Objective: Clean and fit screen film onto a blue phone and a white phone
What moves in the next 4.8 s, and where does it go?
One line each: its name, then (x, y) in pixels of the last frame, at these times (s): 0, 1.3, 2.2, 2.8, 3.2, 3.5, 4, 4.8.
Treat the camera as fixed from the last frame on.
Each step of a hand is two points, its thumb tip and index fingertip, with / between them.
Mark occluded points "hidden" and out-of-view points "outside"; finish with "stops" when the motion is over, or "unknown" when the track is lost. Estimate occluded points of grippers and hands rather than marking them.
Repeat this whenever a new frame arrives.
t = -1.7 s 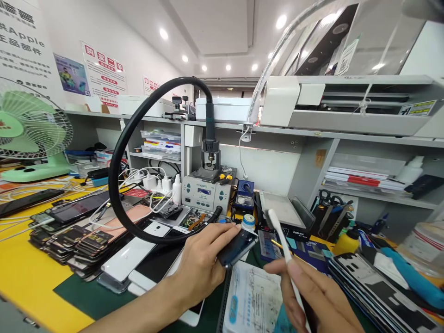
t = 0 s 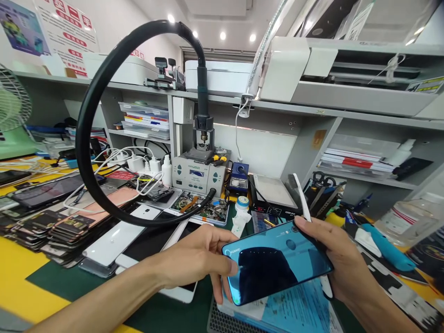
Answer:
blue smartphone: (276, 263) (275, 264) (276, 269) (272, 267) (274, 267) (274, 270) (269, 277) (269, 273)
white toothbrush: (309, 222) (306, 222) (305, 221) (304, 223) (305, 222) (304, 224) (300, 229) (300, 225)
left hand: (244, 274)/(248, 274) (244, 274)/(245, 271) (244, 283)/(247, 278) (251, 272)/(237, 273) (244, 286)/(245, 277) (245, 285)/(243, 280) (250, 286)/(242, 286) (239, 299)/(255, 289)
right hand: (290, 216)/(299, 238) (287, 218)/(298, 241) (289, 220)/(299, 241) (287, 223)/(289, 243) (288, 220)/(297, 244) (286, 224)/(289, 244) (282, 231)/(285, 253) (281, 224)/(290, 247)

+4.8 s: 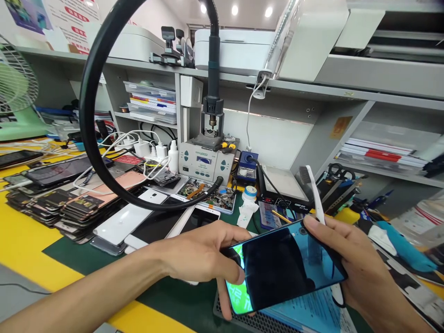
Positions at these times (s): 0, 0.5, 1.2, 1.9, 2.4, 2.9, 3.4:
blue smartphone: (284, 265) (283, 267) (285, 269) (273, 280) (270, 247) (272, 250) (253, 237)
white toothbrush: (321, 217) (322, 220) (322, 220) (309, 226) (314, 225) (322, 224) (287, 238)
left hand: (252, 289)/(269, 280) (258, 278)/(267, 278) (254, 288)/(284, 286) (271, 291)/(267, 289) (296, 271)/(299, 246) (295, 280)/(295, 244) (273, 242)/(271, 227)
right hand: (299, 216)/(306, 240) (301, 220)/(305, 245) (299, 222)/(300, 242) (288, 221)/(291, 254) (270, 244)/(278, 212) (295, 214)/(317, 251) (285, 228)/(289, 264)

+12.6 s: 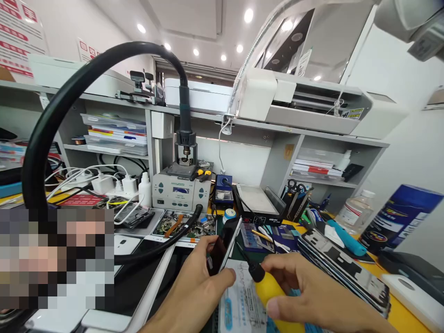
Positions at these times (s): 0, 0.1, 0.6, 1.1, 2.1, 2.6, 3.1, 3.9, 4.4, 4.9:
yellow squeeze bottle with needle tip: (275, 298) (273, 299) (272, 299) (280, 298) (281, 297) (280, 299) (280, 299) (280, 298) (279, 298) (286, 293)
right hand: (265, 311)/(267, 294) (263, 315)/(267, 298) (263, 317)/(270, 299) (268, 298)/(269, 295) (268, 305)/(270, 298) (266, 301)/(269, 299) (269, 297)/(269, 296) (268, 301)/(269, 299) (268, 299)/(268, 296) (272, 295)/(274, 292)

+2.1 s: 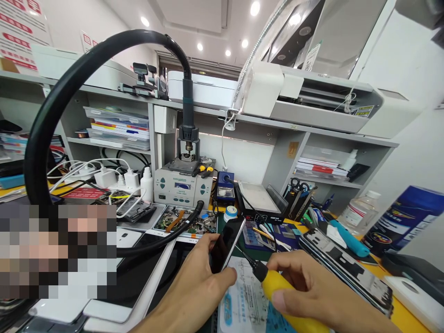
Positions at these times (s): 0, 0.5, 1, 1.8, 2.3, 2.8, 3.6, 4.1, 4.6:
yellow squeeze bottle with needle tip: (284, 296) (284, 298) (284, 298) (283, 297) (283, 297) (290, 292) (290, 289) (291, 296) (295, 295)
left hand: (231, 269)/(227, 241) (230, 268)/(226, 238) (230, 268)/(226, 238) (231, 268)/(227, 240) (229, 265)/(222, 235) (229, 265)/(222, 234) (229, 265)/(221, 233) (228, 263)/(223, 233) (231, 275)/(234, 249)
right hand: (269, 303)/(271, 296) (267, 298)/(269, 296) (270, 294)/(270, 294) (269, 298)/(269, 297) (269, 297)/(269, 293) (273, 293)/(275, 289) (273, 280)/(277, 287) (272, 292)/(274, 291) (272, 290)/(276, 288)

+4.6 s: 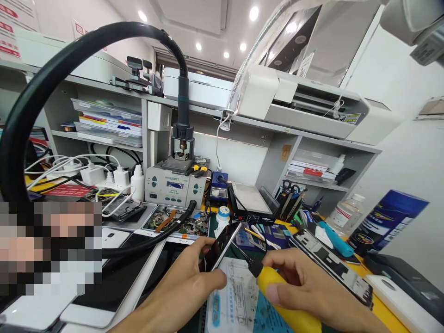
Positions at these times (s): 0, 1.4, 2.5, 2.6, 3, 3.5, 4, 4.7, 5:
blue smartphone: (221, 248) (223, 249) (221, 250) (223, 251) (223, 250) (224, 252) (223, 253) stops
yellow squeeze bottle with needle tip: (281, 294) (283, 292) (293, 219) (304, 218) (300, 221) stops
left hand: (220, 275)/(225, 249) (221, 279)/(225, 249) (221, 272)/(220, 244) (222, 273)/(219, 245) (220, 273)/(219, 247) (221, 279)/(224, 248) (225, 279)/(225, 249) (229, 281)/(225, 251) (229, 279)/(225, 250)
right hand: (260, 290)/(264, 288) (262, 284)/(268, 285) (289, 214)/(291, 216) (301, 210)/(304, 209) (300, 212)/(303, 209) (298, 220)/(303, 217) unknown

